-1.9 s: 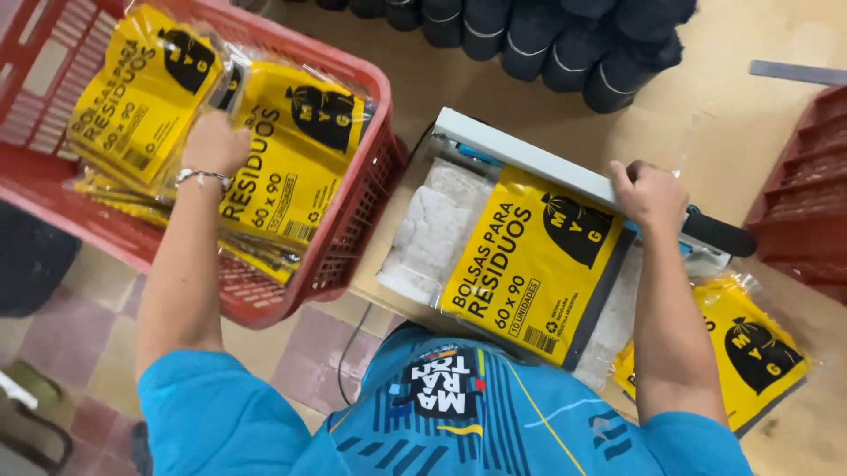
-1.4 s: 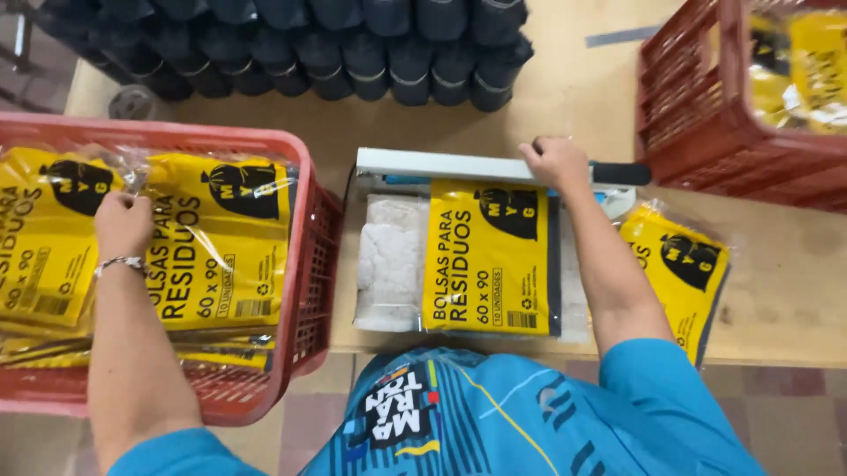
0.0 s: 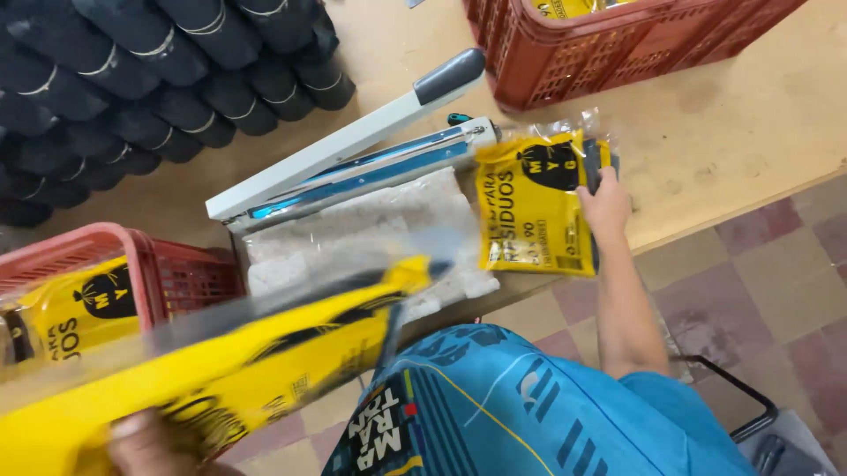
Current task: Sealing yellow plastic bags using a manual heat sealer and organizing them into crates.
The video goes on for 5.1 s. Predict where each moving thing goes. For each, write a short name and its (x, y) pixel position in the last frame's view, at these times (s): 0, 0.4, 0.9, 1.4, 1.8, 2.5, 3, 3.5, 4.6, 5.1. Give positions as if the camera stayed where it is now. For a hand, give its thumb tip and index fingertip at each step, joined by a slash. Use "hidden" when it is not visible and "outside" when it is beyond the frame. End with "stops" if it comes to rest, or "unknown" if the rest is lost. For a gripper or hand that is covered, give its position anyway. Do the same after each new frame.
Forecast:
heat sealer lever arm: (351, 135) (351, 135) (351, 135) (351, 135) (351, 135) (359, 167) (370, 159) (370, 158) (359, 134) (359, 134)
yellow trash bag packet: (540, 205) (559, 204) (559, 204) (559, 204) (559, 204) (559, 204) (559, 204) (559, 204) (559, 204) hidden
yellow trash bag packet: (225, 377) (366, 266) (386, 261) (387, 249) (385, 250) (384, 256) (384, 250) (384, 250) (378, 254) (538, 199)
yellow trash bag packet: hidden (102, 356) (102, 356) (102, 356) (102, 356) (102, 356) (102, 356) (136, 347) outside (182, 297)
left hand: (165, 410)/(126, 398) (328, 272)/(291, 255) (297, 225)/(297, 230) (291, 216)/(292, 220) (290, 212)/(293, 219) (285, 220)/(280, 225) (112, 322)/(110, 323) (76, 334)/(71, 341) outside unknown
right hand: (576, 191)/(592, 181) (482, 249)/(451, 188) (415, 172)/(418, 175) (411, 153)/(421, 159) (354, 159)/(373, 162) (349, 138)/(370, 140) (354, 136)/(375, 138) (349, 132)/(374, 137) (408, 217)/(416, 207) (563, 176)/(587, 156)

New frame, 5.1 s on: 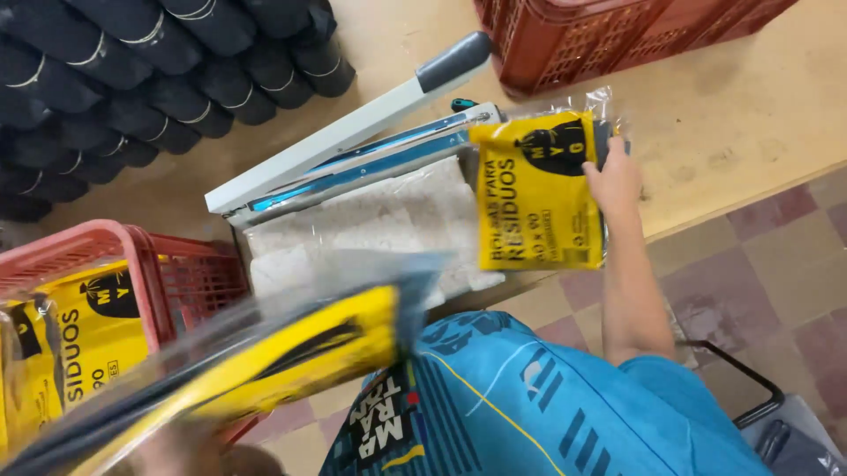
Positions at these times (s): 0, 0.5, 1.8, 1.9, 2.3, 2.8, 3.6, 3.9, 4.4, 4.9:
heat sealer lever arm: (355, 126) (355, 126) (349, 127) (357, 138) (356, 153) (367, 152) (362, 147) (356, 122) stops
yellow trash bag packet: (543, 192) (560, 188) (560, 188) (560, 188) (560, 188) (560, 188) (560, 188) (560, 188) (560, 188) hidden
yellow trash bag packet: (177, 302) (388, 251) (383, 240) (384, 242) (377, 245) (368, 246) (368, 246) (372, 244) (370, 248) (544, 187)
yellow trash bag packet: outside outside outside outside outside outside outside outside outside (35, 342)
yellow trash bag packet: hidden hidden hidden hidden hidden hidden hidden hidden outside (64, 338)
right hand: (569, 167)/(595, 146) (422, 211)/(423, 195) (313, 105)/(335, 101) (334, 115)/(367, 117) (346, 127)/(377, 133) (353, 129)/(381, 133) (351, 118)/(373, 124) (358, 171)/(375, 165) (400, 213)/(401, 198) (586, 158)/(601, 145)

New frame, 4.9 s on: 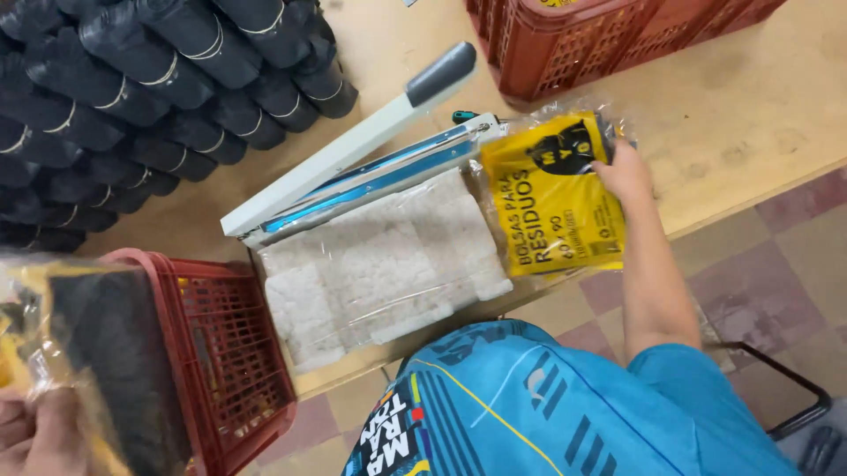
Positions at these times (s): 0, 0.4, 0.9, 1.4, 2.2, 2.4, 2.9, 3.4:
heat sealer lever arm: (355, 143) (355, 143) (355, 143) (355, 143) (355, 143) (355, 143) (355, 143) (360, 162)
yellow trash bag packet: (553, 194) (580, 194) stops
yellow trash bag packet: (73, 364) (266, 303) (398, 244) (393, 274) (381, 270) (380, 261) stops
yellow trash bag packet: (93, 364) (277, 322) (384, 289) (373, 308) stops
left hand: (65, 396)/(54, 410) (298, 291)/(294, 286) (362, 264)/(328, 255) (329, 244)/(324, 247) (300, 232)/(299, 233) (299, 223)/(298, 225) stops
right hand: (593, 164)/(607, 150) (500, 186)/(501, 170) (437, 230)/(440, 196) (411, 200)/(426, 179) (416, 179)/(420, 180) (422, 166)/(425, 166) (399, 158)/(409, 155) (343, 139)/(372, 140)

